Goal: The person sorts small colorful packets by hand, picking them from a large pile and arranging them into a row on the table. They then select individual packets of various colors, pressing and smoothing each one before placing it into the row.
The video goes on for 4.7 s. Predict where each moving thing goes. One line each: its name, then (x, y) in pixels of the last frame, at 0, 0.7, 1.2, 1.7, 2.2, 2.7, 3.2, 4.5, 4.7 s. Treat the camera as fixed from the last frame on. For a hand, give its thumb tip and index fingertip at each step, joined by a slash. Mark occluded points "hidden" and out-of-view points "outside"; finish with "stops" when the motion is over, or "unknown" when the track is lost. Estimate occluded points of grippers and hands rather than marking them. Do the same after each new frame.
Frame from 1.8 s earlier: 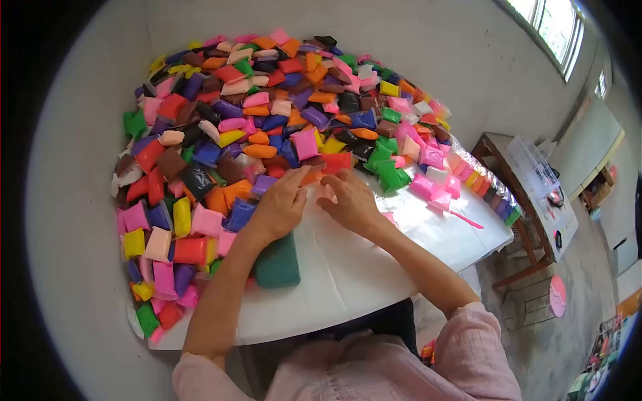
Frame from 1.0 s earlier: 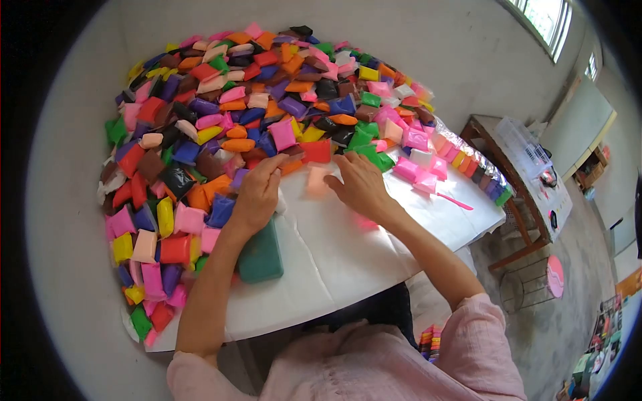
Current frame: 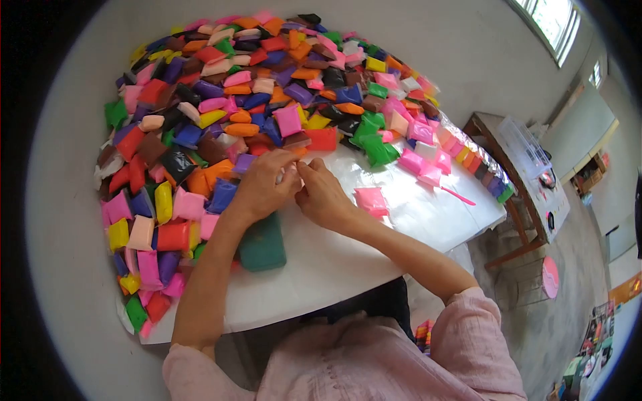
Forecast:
light pink packet: (371, 202) (352, 185) (321, 176) (319, 178) (311, 170) (302, 168) hidden (304, 174) (304, 174)
hot pink packet: (288, 120) (288, 120) (288, 120) (288, 120) (288, 120) (288, 120) (288, 120) (354, 205) (354, 206)
left hand: (292, 169)/(295, 156) (303, 178)/(297, 160) (302, 178)/(297, 152) (301, 178)/(298, 152) (301, 179)/(298, 149) (303, 184)/(301, 143) (337, 198)/(340, 175) (352, 224)/(344, 223) (351, 224)/(344, 224)
right hand: (298, 191)/(298, 166) (346, 198)/(362, 176) (330, 178)/(313, 154) (332, 174)/(325, 143) (315, 184)/(312, 165) (308, 188)/(302, 167) (320, 136)/(314, 107) (370, 222)/(378, 215) (371, 223)/(376, 217)

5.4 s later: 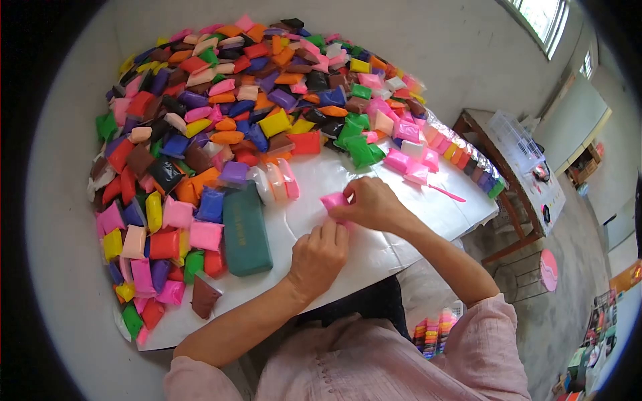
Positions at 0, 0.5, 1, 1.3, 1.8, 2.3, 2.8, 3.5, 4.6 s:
hot pink packet: (334, 204) (299, 174) stops
right hand: (333, 209)/(348, 197) (306, 182)/(296, 159) (314, 186)/(298, 152) (326, 165)/(311, 138) (278, 125)/(287, 119) (279, 124)/(286, 116) (297, 131)/(303, 117) (332, 150)/(332, 132) (322, 165)/(320, 157)

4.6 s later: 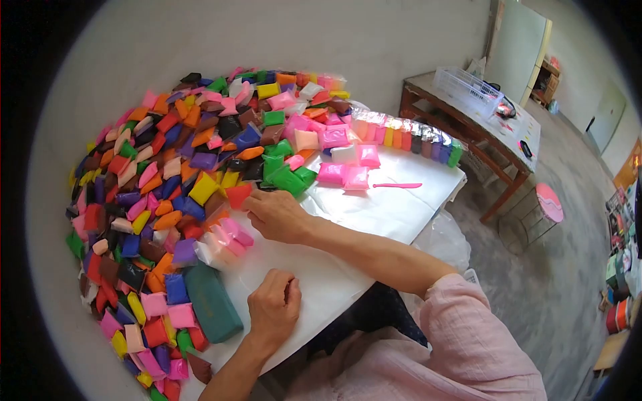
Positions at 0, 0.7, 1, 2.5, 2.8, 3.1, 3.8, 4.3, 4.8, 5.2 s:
yellow packet: (204, 188) (204, 188) (204, 188) (215, 181) (297, 244) (294, 243) (294, 250) (294, 251) (297, 256) (297, 247)
left hand: (294, 283)/(292, 282) (296, 287)/(294, 286) (297, 287)/(293, 284) (289, 276)/(282, 269) (285, 274)/(278, 265) (289, 274)/(276, 261) (287, 270)/(280, 266) (288, 271)/(282, 272) (291, 277)/(286, 278) (295, 284)/(293, 286)
right hand: (251, 216)/(246, 209) (261, 210)/(257, 205) (259, 210)/(257, 207) (219, 184)/(227, 168) (299, 243)/(302, 225) (296, 241)/(299, 226) (296, 243)/(302, 229) (309, 269)/(316, 257) (314, 269)/(320, 264) (284, 264)/(309, 253)

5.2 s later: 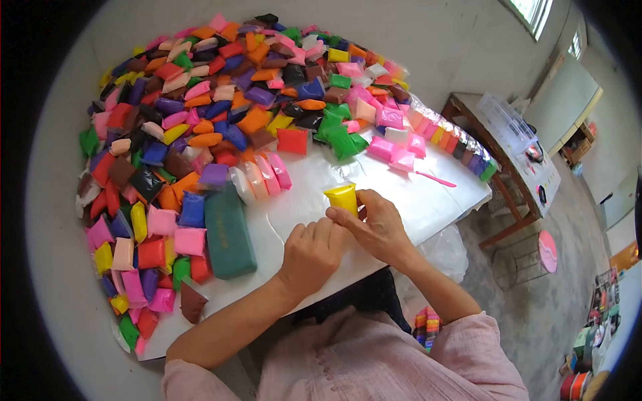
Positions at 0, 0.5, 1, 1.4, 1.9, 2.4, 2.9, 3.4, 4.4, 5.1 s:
yellow packet: (343, 200) (312, 155) (291, 164) stops
orange packet: (311, 104) (311, 104) (311, 104) (311, 104) (311, 104) (311, 104) (311, 104) (309, 105) (334, 194) (339, 199)
left hand: (332, 236)/(332, 236) (339, 237)/(337, 233) (341, 238)/(339, 236) (340, 239)/(340, 236) (340, 237)/(339, 233) (333, 238)/(336, 230) (351, 233)/(349, 223) (352, 233)/(348, 227) (335, 214)/(325, 206) (337, 217)/(333, 212)
right hand: (330, 212)/(351, 211) (304, 169)/(310, 142) (297, 173)/(288, 150) (295, 180)/(292, 153) (323, 184)/(323, 166) (340, 200)/(344, 194) (341, 202)/(343, 195) (316, 110)/(315, 99) (348, 210)/(351, 203) (356, 211)/(363, 208)

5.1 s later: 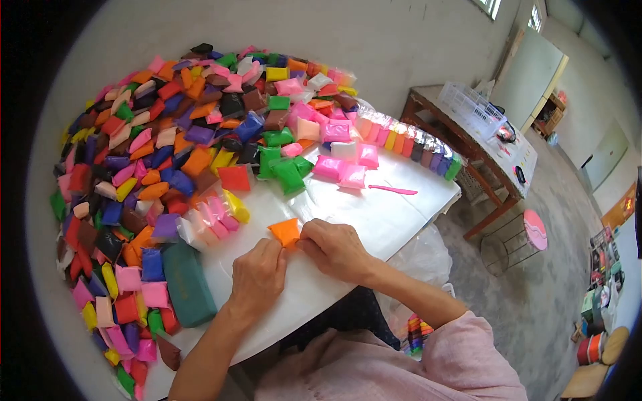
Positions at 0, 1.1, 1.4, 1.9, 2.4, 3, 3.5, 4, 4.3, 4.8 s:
orange packet: (286, 233) (282, 213) (247, 190) (247, 198) stops
red packet: (235, 178) (235, 178) (235, 178) (235, 178) (234, 178) (308, 238) (303, 241) (302, 241) (302, 242) (302, 229)
left hand: (282, 254)/(278, 250) (293, 266)/(290, 261) (295, 271)/(292, 269) (297, 267)/(293, 270) (297, 268)/(294, 269) (285, 256)/(273, 238) (288, 258)/(282, 256) (291, 264)/(287, 265) (294, 264)/(288, 265) (299, 273)/(295, 273)
right hand: (302, 245)/(308, 240) (279, 232)/(281, 206) (250, 204)/(246, 183) (257, 198)/(249, 180) (248, 171)/(243, 161) (310, 216)/(305, 219) (312, 215)/(322, 211) (317, 260)/(324, 255) (316, 260)/(327, 257) (292, 248)/(318, 244)

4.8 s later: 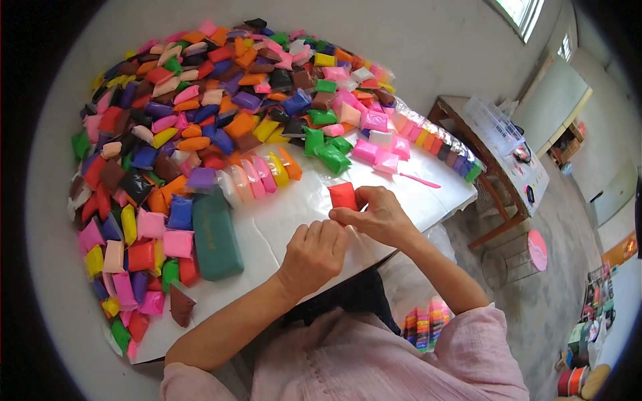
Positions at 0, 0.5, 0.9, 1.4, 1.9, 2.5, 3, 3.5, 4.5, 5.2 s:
red packet: (343, 197) (314, 150) (297, 154) stops
black packet: (295, 127) (295, 127) (295, 127) (295, 127) (295, 127) (295, 127) (295, 127) (295, 127) (338, 191) (344, 209)
left hand: (337, 236)/(335, 234) (336, 239)/(333, 237) (338, 241)/(335, 240) (340, 243)/(337, 243) (341, 243)/(337, 243) (343, 239)/(338, 238) (336, 251)/(335, 251) (344, 243)/(340, 237) (324, 218)/(313, 197) (333, 226)/(327, 225)
right hand: (334, 211)/(355, 214) (316, 162)/(318, 150) (305, 163)/(296, 144) (304, 167)/(292, 143) (308, 168)/(303, 136) (342, 198)/(340, 192) (341, 202)/(342, 197) (337, 182)/(335, 174) (349, 178)/(349, 175) (363, 213)/(370, 211)

